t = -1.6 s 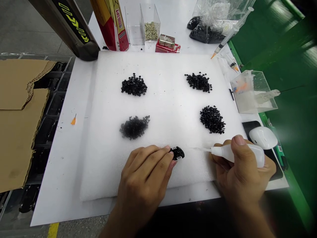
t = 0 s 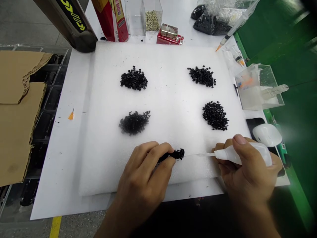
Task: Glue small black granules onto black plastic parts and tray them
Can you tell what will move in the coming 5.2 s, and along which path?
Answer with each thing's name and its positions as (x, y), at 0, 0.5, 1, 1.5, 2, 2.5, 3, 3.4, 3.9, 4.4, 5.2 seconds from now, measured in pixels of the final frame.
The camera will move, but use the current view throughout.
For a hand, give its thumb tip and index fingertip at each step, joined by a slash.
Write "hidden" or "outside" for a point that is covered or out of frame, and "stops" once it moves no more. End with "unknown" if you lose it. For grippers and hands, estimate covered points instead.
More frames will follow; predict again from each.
white glue bottle: (243, 155) (243, 154) (266, 143) (194, 90) stops
thin metal rod: (296, 84) (296, 84) (296, 84) (296, 84) (295, 82) outside (206, 138) (204, 137) (214, 151) (208, 154) (207, 153)
left hand: (167, 162)/(175, 162) (166, 162)/(175, 161) (167, 159)/(176, 160) (163, 162)/(186, 160) (168, 159)/(183, 151) (168, 158)/(179, 153) (168, 156)/(177, 150) (169, 156)/(178, 150) (167, 159)/(177, 159) (166, 162)/(179, 165) (166, 161)/(179, 164)
right hand: (231, 137)/(232, 145) (232, 139)/(233, 146) (277, 128)/(275, 151) (190, 98)/(194, 81) (313, 75)/(308, 70) unknown

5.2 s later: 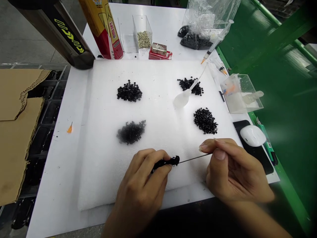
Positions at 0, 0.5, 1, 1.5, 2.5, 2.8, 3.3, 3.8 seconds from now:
thin metal rod: (197, 157) (195, 153) (194, 153) (193, 153) (192, 151) (191, 148) (196, 147) (195, 149)
left hand: (163, 168)/(174, 169) (164, 166)/(173, 164) stops
right hand: (212, 150)/(221, 140) (206, 145)/(216, 134) (204, 144)/(212, 135) (205, 143)/(211, 134) (205, 140)/(209, 130) (201, 134)/(207, 125) (212, 137)/(209, 129) (209, 137)/(212, 136)

